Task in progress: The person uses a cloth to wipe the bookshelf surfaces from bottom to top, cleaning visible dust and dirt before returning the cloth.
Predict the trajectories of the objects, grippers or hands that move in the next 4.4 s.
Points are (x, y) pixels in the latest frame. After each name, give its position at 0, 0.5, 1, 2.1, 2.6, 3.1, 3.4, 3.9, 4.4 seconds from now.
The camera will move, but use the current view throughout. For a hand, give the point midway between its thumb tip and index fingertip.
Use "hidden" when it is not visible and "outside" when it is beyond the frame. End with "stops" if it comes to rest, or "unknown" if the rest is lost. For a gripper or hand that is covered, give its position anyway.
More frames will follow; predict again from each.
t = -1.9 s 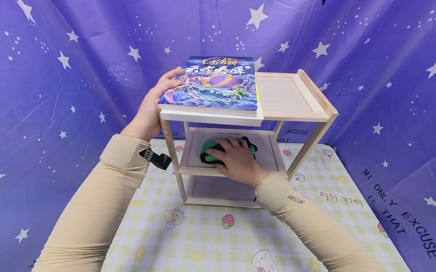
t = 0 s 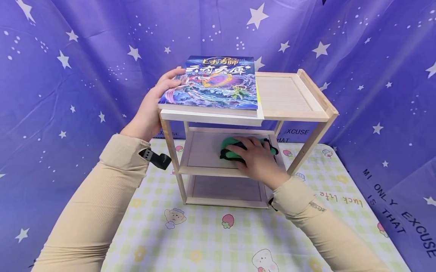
green cloth with black trim: (243, 150) (251, 151) (255, 152) (261, 167) (261, 170) (259, 174) stops
right hand: (236, 155) (244, 156) (251, 151) (266, 177) (261, 189) (260, 178) (261, 178) (262, 175) (259, 173)

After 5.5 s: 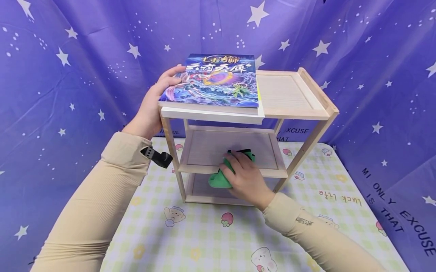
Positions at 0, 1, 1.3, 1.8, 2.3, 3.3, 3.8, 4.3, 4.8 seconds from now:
green cloth with black trim: (228, 171) (206, 169) (200, 168) (190, 167) (191, 168) (208, 171) (221, 172) (236, 173) (249, 174)
right hand: (230, 172) (208, 172) (201, 172) (192, 172) (191, 175) (208, 176) (223, 176) (238, 177) (249, 178)

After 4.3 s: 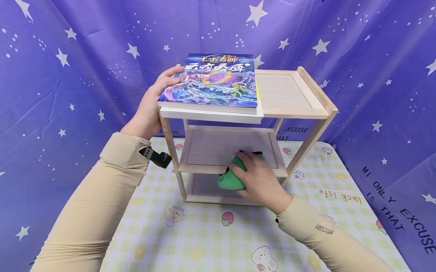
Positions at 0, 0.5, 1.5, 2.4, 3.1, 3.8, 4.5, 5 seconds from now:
green cloth with black trim: (236, 172) (248, 173) (258, 175) (279, 185) (310, 169) (307, 155) (318, 140) (315, 141)
right hand: (238, 176) (249, 177) (259, 179) (282, 186) (315, 171) (314, 148) (322, 130) (319, 133)

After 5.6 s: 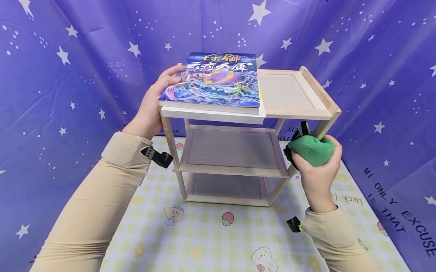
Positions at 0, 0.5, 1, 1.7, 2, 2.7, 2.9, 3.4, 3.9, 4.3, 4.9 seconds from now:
green cloth with black trim: (311, 149) (304, 158) (299, 165) (300, 164) (305, 158) (320, 139) (323, 137) (325, 133) (326, 133) (326, 134) (318, 143)
right hand: (315, 142) (308, 152) (304, 159) (306, 159) (309, 152) (326, 131) (329, 127) (332, 123) (332, 122) (330, 123) (321, 136)

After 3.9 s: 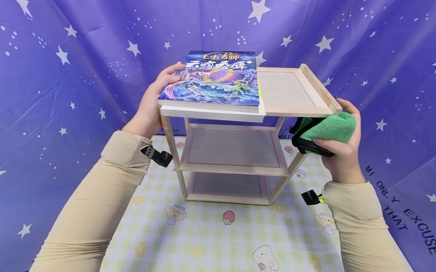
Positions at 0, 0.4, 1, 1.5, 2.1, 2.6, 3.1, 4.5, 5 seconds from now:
green cloth with black trim: (327, 131) (327, 132) (319, 141) (315, 146) (308, 155) (302, 163) (303, 160) (324, 135) (319, 145)
right hand: (332, 120) (331, 121) (322, 134) (316, 138) (310, 148) (306, 157) (310, 153) (330, 126) (323, 138)

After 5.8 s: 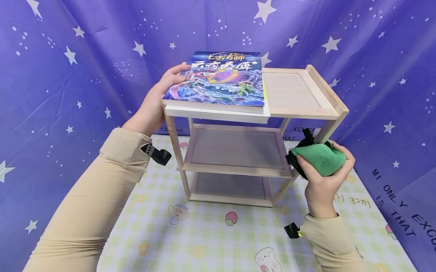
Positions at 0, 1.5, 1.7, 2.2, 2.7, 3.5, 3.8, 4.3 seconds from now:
green cloth with black trim: (318, 159) (313, 183) (300, 184) (250, 177) (219, 166) (191, 144) (184, 136) (180, 133)
right hand: (324, 151) (318, 182) (304, 184) (253, 177) (220, 164) (192, 141) (187, 128) (186, 125)

